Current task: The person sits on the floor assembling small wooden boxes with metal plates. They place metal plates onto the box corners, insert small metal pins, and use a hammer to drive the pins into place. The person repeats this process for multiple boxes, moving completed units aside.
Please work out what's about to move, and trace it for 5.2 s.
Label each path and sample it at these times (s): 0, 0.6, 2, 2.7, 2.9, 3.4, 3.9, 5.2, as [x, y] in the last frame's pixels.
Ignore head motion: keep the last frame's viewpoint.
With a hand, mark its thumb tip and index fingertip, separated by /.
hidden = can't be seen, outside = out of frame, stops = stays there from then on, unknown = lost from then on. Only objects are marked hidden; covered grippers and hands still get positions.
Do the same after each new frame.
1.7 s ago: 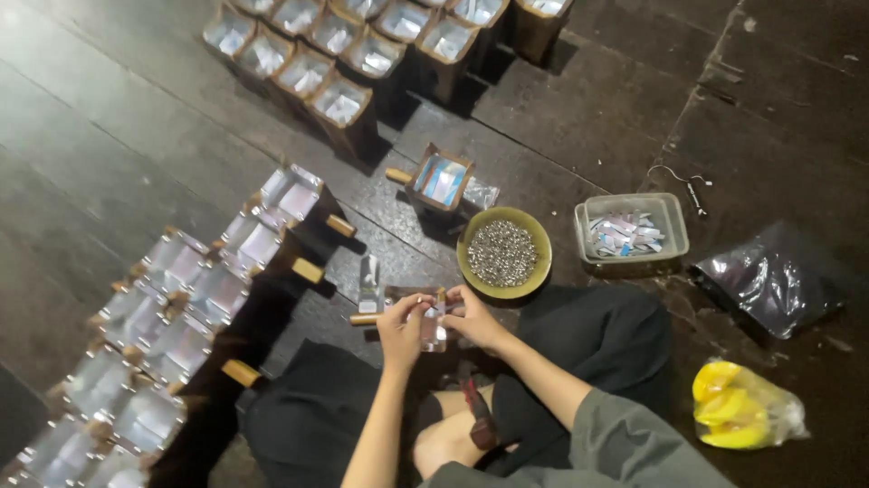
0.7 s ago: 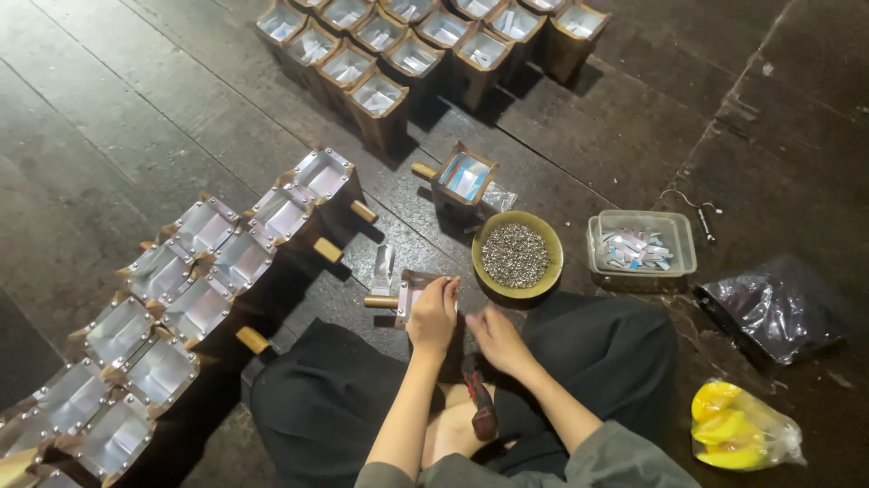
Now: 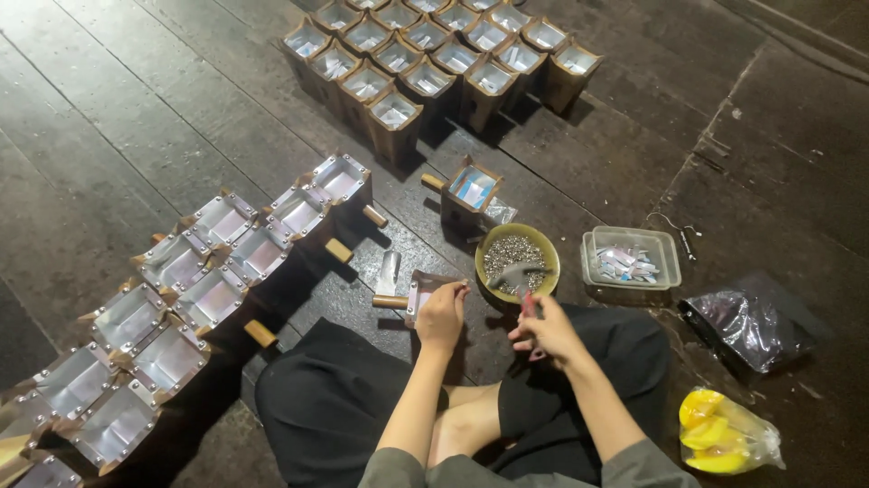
wooden box with metal lining and peg handle: [426, 300] [430, 300] [450, 303] [449, 300] [443, 300] [442, 297] [446, 299] [449, 291]
claw hammer with red and black handle: [527, 309] [526, 291] [496, 346] hidden hidden hidden hidden [502, 361]
left hand: [468, 288]/[460, 289] [466, 292]/[461, 292] [468, 291]/[450, 269] [468, 290]/[443, 275] [465, 291]/[444, 275] [465, 288]/[445, 272] stops
right hand: [521, 325]/[524, 302] [522, 321]/[527, 286] [495, 363]/[493, 360] [488, 279]/[479, 264] [526, 249]/[521, 241] [523, 274]/[521, 276] [525, 266]/[524, 270] [474, 279]/[473, 281]

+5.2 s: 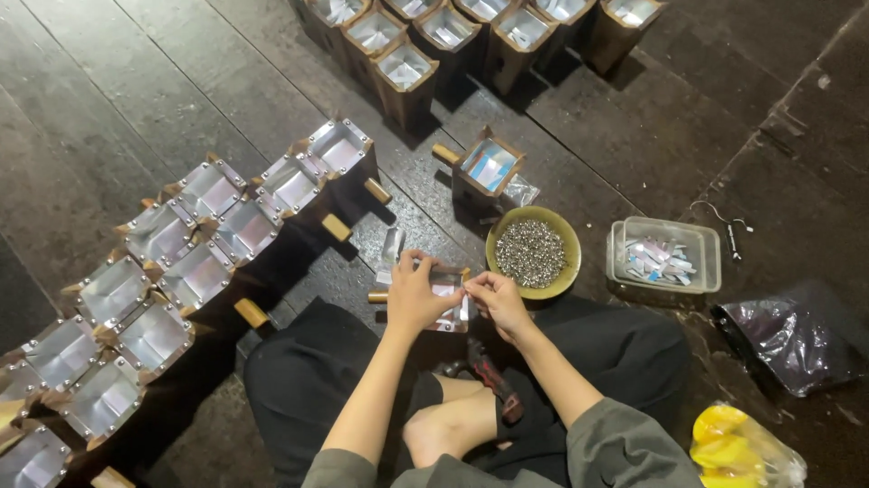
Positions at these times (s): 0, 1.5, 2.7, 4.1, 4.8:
wooden box with metal lining and peg handle: [439, 300] [440, 306] [439, 303] [425, 291] [425, 286]
claw hammer with red and black handle: [490, 380] [509, 315] [523, 338] [488, 403] [488, 403]
left hand: [465, 295]/[438, 270] [467, 310]/[439, 274] [440, 294]/[428, 258] [400, 282]/[400, 258] [405, 289]/[401, 267]
right hand: [469, 285]/[468, 286] [506, 349]/[509, 307] [511, 366]/[520, 322] [453, 325]/[440, 311] [460, 313]/[447, 302]

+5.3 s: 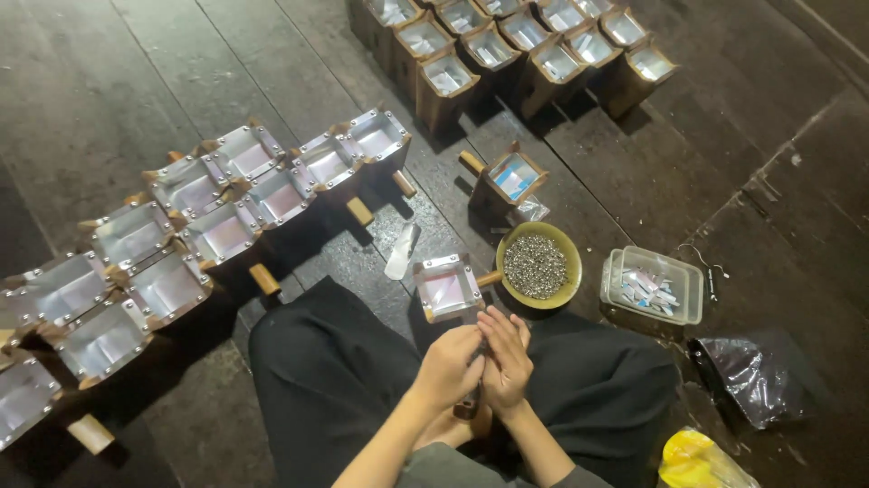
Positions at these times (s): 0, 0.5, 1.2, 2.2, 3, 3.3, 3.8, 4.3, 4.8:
claw hammer with red and black handle: [467, 404] [467, 388] [480, 374] [461, 298] [494, 381] [461, 375] [469, 373] [477, 371] [477, 371]
left hand: [481, 361]/[488, 338] [399, 259]/[402, 259] [406, 272]/[406, 264] [411, 282]/[415, 271] [420, 287]/[421, 275] [422, 288]/[422, 279] [430, 277]/[431, 286] [436, 272]/[440, 279] [435, 270]/[436, 273]
right hand: [483, 345]/[476, 325] [464, 372]/[486, 380] [476, 393]/[472, 383] [448, 328]/[452, 300] [494, 372]/[488, 373] [466, 378]/[469, 393] [516, 292]/[521, 286] [519, 283]/[519, 289] [526, 269]/[524, 267]

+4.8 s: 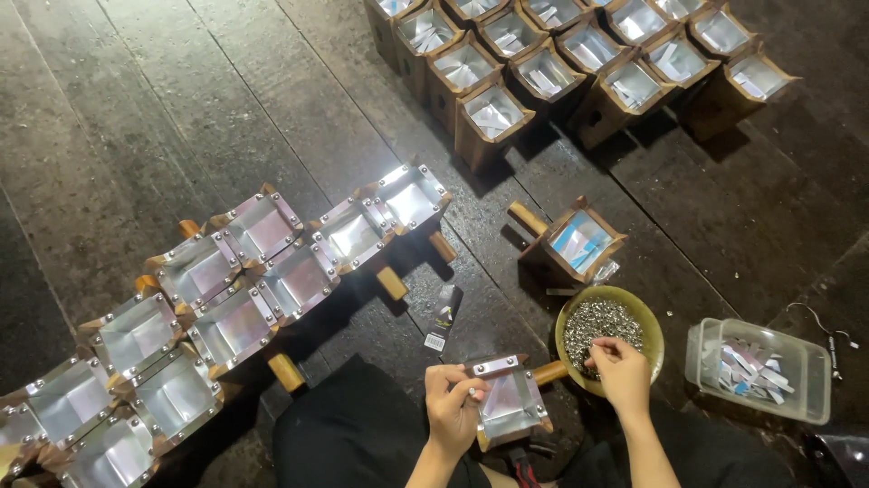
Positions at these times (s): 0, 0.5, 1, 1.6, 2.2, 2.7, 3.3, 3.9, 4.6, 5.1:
wooden box with metal lining and peg handle: [506, 403] [508, 402] [502, 398] [491, 383] [491, 386] [492, 402] [487, 403] [485, 394] [480, 398] [490, 403]
claw hammer with red and black handle: [524, 472] [524, 472] [524, 472] [524, 472] [524, 472] [531, 470] [498, 446] [502, 428] [515, 451] outside
left hand: [487, 384]/[488, 387] [452, 373]/[454, 362] [476, 386]/[454, 359] [478, 390]/[458, 355] [476, 389]/[463, 354] [464, 394]/[451, 357] [490, 442]/[438, 368] [487, 432]/[443, 359] [490, 435]/[446, 364] [482, 416]/[452, 362]
right hand: [596, 353]/[593, 347] [622, 354]/[619, 345] [556, 376]/[549, 369] [471, 367]/[478, 377] [499, 387]/[506, 391] outside/[538, 481] outside/[502, 439] [505, 461]/[508, 414] outside/[515, 455] outside

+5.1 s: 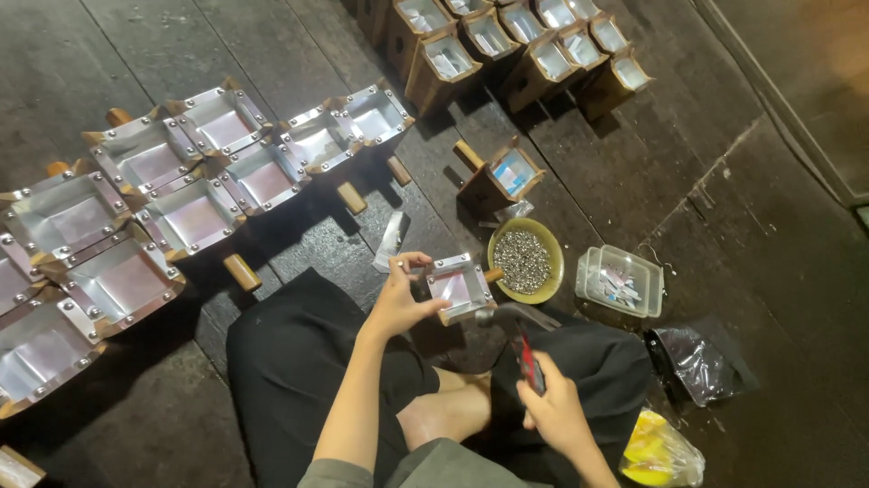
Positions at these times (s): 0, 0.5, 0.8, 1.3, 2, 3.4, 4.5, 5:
claw hammer with red and black handle: [525, 352] [465, 383] stops
left hand: [446, 304]/[420, 261] [426, 284]/[400, 267] [431, 282]/[405, 264] [432, 288]/[403, 267] [466, 312]/[457, 305] [469, 315]/[460, 315] [475, 327]/[458, 323] [460, 308]/[464, 314]
right hand: [523, 389]/[521, 362] [465, 379]/[472, 403] [493, 294]/[495, 283] [454, 291]/[469, 284] [485, 306]/[493, 312] [484, 309]/[484, 298] [471, 323]/[473, 299] [473, 315]/[471, 288]

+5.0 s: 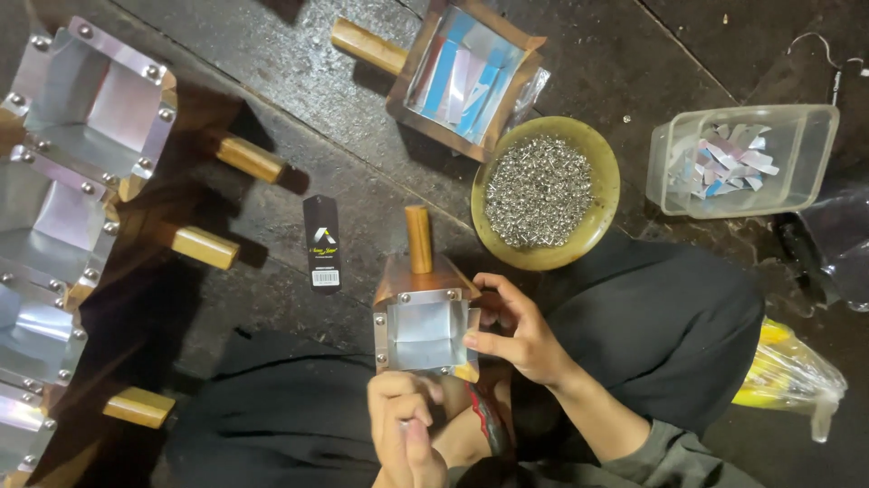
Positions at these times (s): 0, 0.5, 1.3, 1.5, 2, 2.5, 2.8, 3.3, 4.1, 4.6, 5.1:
wooden box with metal lining and peg handle: [425, 323] [419, 313] [417, 370] [411, 357] [406, 361] [408, 361] [409, 351] [404, 347] [427, 336] stops
claw hammer with red and black handle: [485, 419] [485, 419] [485, 419] [466, 421] [554, 420] [573, 432] outside [535, 437] outside stops
left hand: [422, 419]/[432, 419] [452, 335]/[456, 321] [463, 352]/[470, 346] [462, 342]/[472, 332] [471, 346]/[472, 340] [471, 350]/[474, 343] [469, 341]/[474, 331] [465, 345]/[460, 313] [464, 334]/[416, 300] stops
right hand: [474, 346]/[471, 284] [462, 343]/[466, 285] [480, 346]/[482, 352] [458, 431]/[481, 414] [558, 441]/[547, 404] [565, 447]/[569, 382] outside/[662, 484] [536, 429]/[526, 409] [469, 311]/[458, 309] [557, 204]/[553, 188] [547, 203]/[552, 199]

